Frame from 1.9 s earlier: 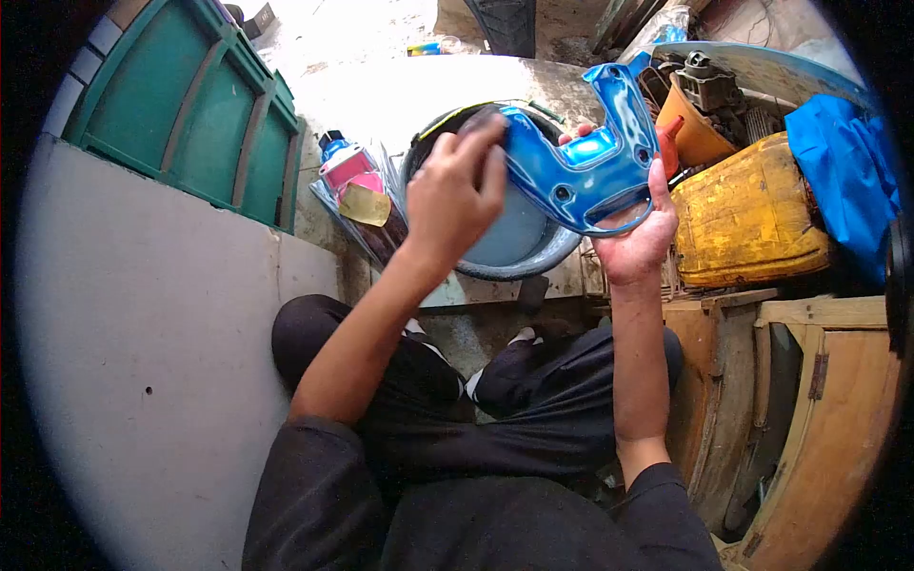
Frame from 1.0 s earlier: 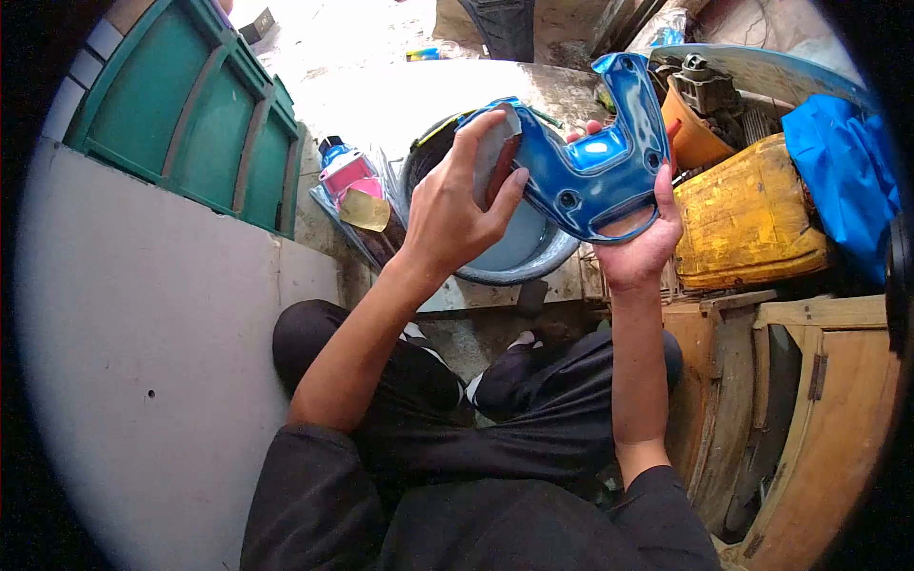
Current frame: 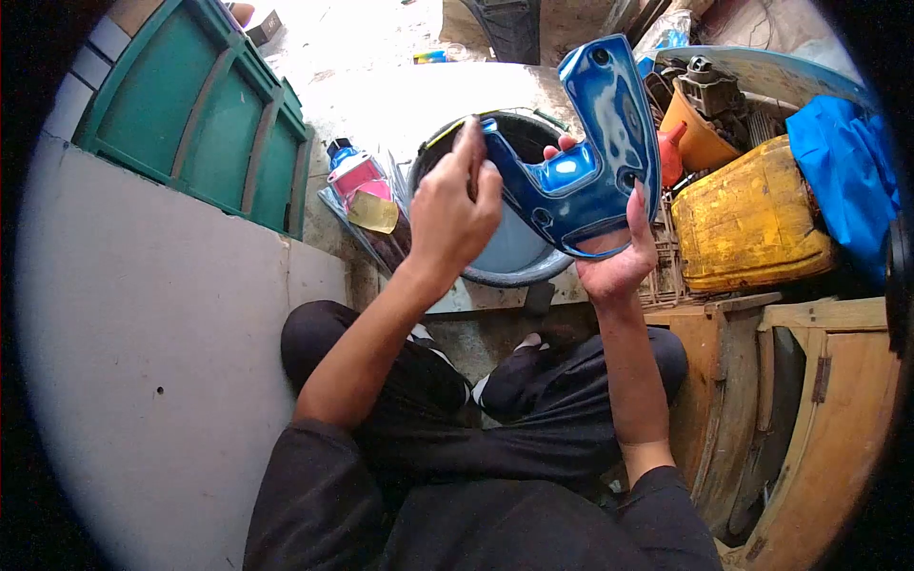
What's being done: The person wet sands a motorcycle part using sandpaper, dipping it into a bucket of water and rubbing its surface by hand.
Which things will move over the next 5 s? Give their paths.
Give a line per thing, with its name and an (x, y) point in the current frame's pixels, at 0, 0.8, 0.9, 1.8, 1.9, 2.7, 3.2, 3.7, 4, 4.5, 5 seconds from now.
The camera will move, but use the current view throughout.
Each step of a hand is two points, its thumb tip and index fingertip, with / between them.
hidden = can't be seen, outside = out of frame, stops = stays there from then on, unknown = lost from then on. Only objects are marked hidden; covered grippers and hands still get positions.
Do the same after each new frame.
blue U-shaped motorcycle cover: (580, 197) (590, 189) (587, 189) (593, 190) (591, 188) (592, 188) (588, 189) (596, 188) (595, 188) (596, 189) (588, 192)
folded gray-brown sandpaper: (473, 150) hidden hidden hidden hidden hidden (539, 192) hidden hidden hidden hidden
left hand: (489, 165)/(473, 119) (496, 153)/(487, 122) (510, 168)/(508, 136) (532, 199)/(542, 166) (489, 149)/(486, 117) (529, 191)/(540, 160) (537, 212)/(548, 190) (524, 188)/(538, 172) (551, 239)/(570, 223) (522, 180)/(530, 151) (498, 166)/(498, 141)

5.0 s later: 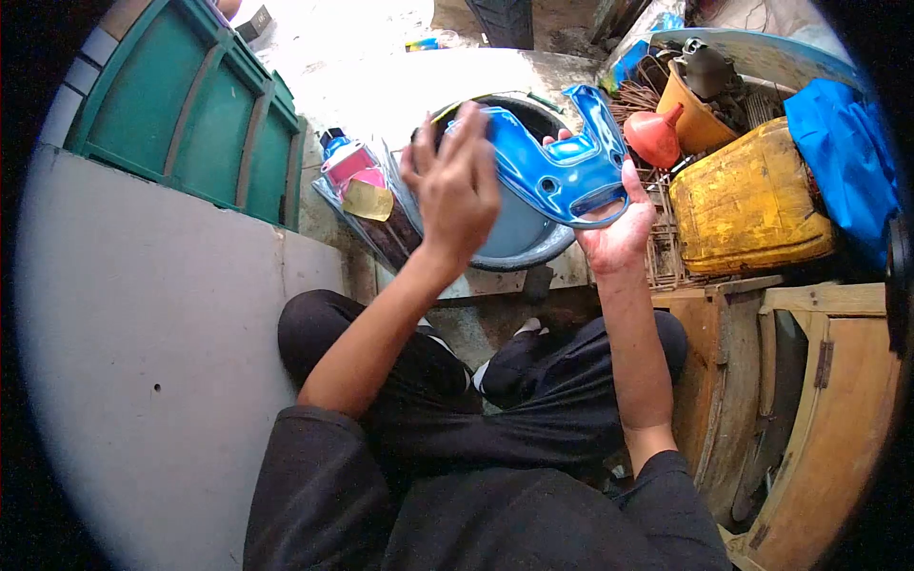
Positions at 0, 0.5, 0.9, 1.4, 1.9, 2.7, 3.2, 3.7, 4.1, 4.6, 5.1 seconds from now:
folded gray-brown sandpaper: hidden (581, 218) (557, 191) (521, 155) (484, 121) (486, 126) (483, 132) (481, 137) (491, 151) (492, 151) (456, 122)
left hand: (488, 148)/(488, 124) (555, 227)/(570, 201) (556, 230)/(572, 202) (543, 202)/(560, 177) (488, 140)/(487, 110) (492, 154)/(479, 118) (483, 152)/(471, 123) (494, 158)/(481, 124) (506, 171)/(488, 141) (504, 172)/(489, 144) (472, 134)/(455, 113)

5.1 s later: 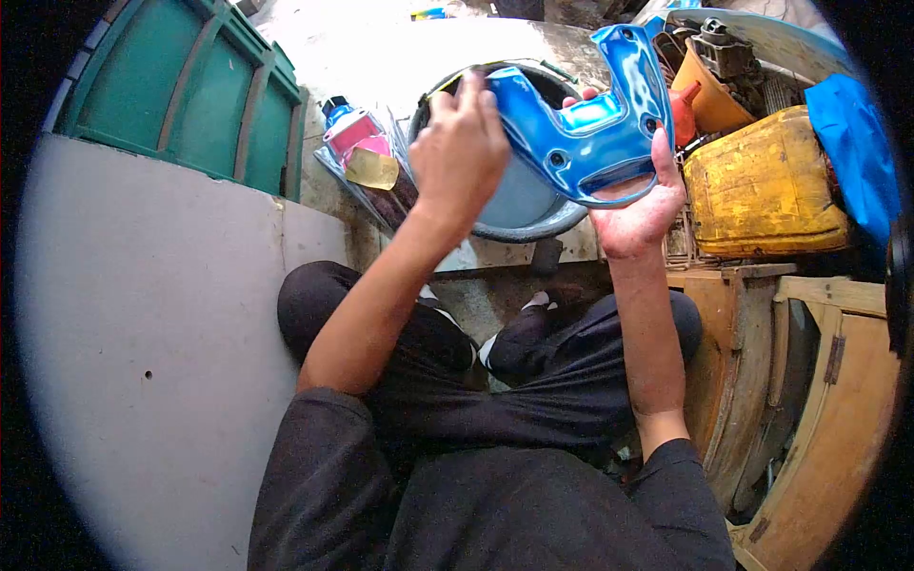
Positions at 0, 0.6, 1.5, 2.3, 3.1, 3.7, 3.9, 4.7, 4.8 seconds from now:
folded gray-brown sandpaper: (473, 83) (508, 95) (492, 99) (532, 118) (532, 115) (483, 81) (540, 113) (527, 93) (481, 81)
left hand: (490, 95)/(471, 73) (525, 121)/(506, 90) (514, 121)/(491, 99) (544, 147)/(532, 108) (543, 148)/(527, 108) (497, 99)/(490, 73) (547, 143)/(546, 117) (524, 111)/(518, 96) (490, 87)/(487, 76)

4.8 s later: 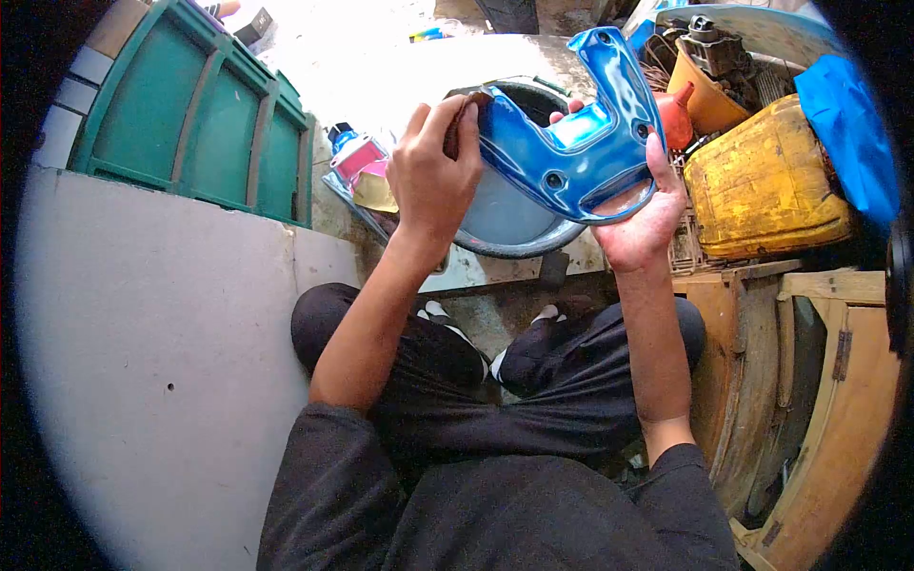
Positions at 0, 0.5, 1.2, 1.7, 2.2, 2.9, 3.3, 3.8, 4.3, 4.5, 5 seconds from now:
folded gray-brown sandpaper: (463, 108) (480, 106) (508, 129) (479, 112) (469, 104) (550, 156) (490, 109) (544, 140) (534, 141) (502, 113) (513, 122)
left hand: (472, 114)/(468, 103) (486, 116)/(488, 104) (513, 140)/(512, 132) (487, 117)/(483, 108) (478, 115)/(478, 105) (538, 170)/(542, 159) (496, 122)/(497, 110) (529, 153)/(530, 145) (536, 159)/(538, 149) (506, 129)/(505, 119) (516, 137)/(515, 128)
right hand: (666, 133)/(602, 94) (665, 133)/(601, 96) (660, 135)/(601, 94) (657, 134)/(595, 100) (659, 136)/(595, 101) (659, 133)/(597, 97) (659, 135)/(597, 100) (659, 132)/(598, 95) (653, 135)/(597, 95) (655, 137)/(592, 105) (637, 135)/(583, 108)

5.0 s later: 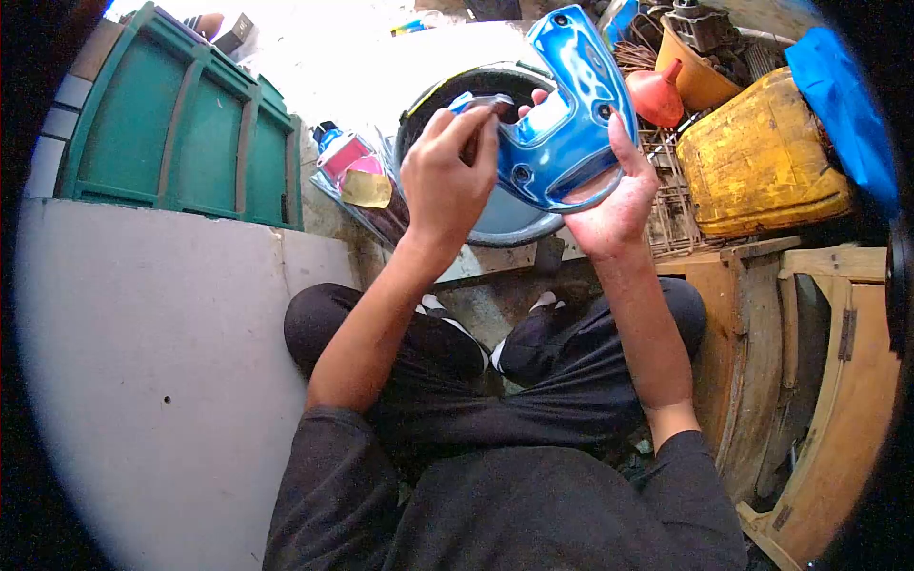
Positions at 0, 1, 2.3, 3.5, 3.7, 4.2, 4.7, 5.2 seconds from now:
blue U-shaped motorcycle cover: (560, 147) (562, 146) (585, 135) (586, 135) (587, 136) (591, 132) stops
folded gray-brown sandpaper: (491, 107) (481, 95) (499, 117) (450, 92) (450, 90) (475, 96) (483, 101) (488, 102)
left hand: (495, 123)/(493, 114) (479, 112)/(477, 101) (499, 137)/(497, 126) (453, 97)/(447, 84) (459, 97)/(456, 83) (481, 117)/(473, 93) (498, 133)/(488, 99) (503, 131)/(490, 94)
right hand: (621, 112)/(563, 88) (630, 109)/(562, 84) (657, 108)/(594, 73) (666, 113)/(597, 69) (665, 114)/(596, 70) (663, 113)/(602, 68) (669, 110)/(606, 66) (661, 116)/(603, 74)

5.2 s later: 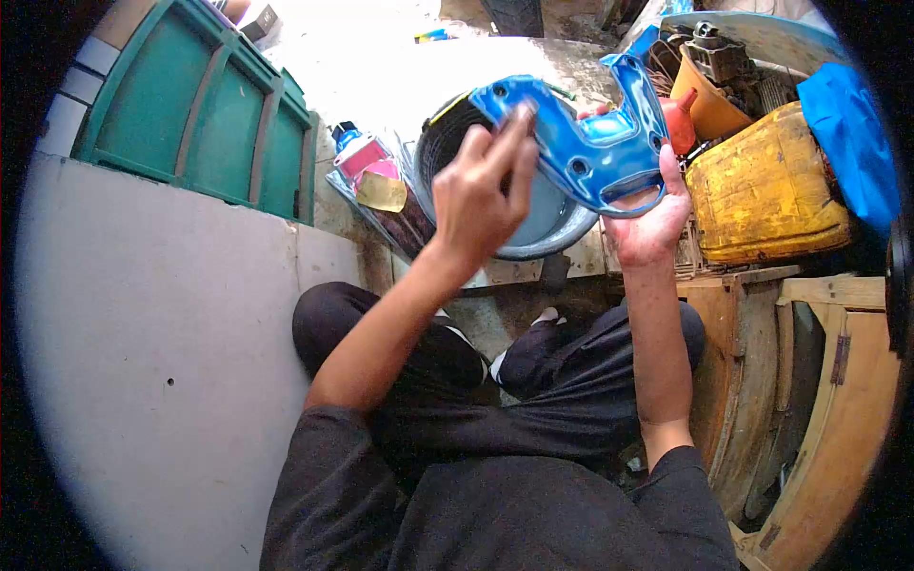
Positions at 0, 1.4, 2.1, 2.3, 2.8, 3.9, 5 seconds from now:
folded gray-brown sandpaper: (520, 118) (556, 134) (538, 125) (508, 113) (499, 106) (490, 100) (549, 133)
left hand: (532, 148)/(522, 111) (550, 166)/(565, 127) (536, 154)/(539, 131) (508, 139)/(512, 119) (507, 133)/(516, 116) (497, 127)/(504, 109) (529, 156)/(545, 137)
right hand: (679, 145)/(627, 101) (690, 140)/(635, 99) (683, 138)/(627, 101) (673, 140)/(619, 104) (660, 142)/(608, 107) stops

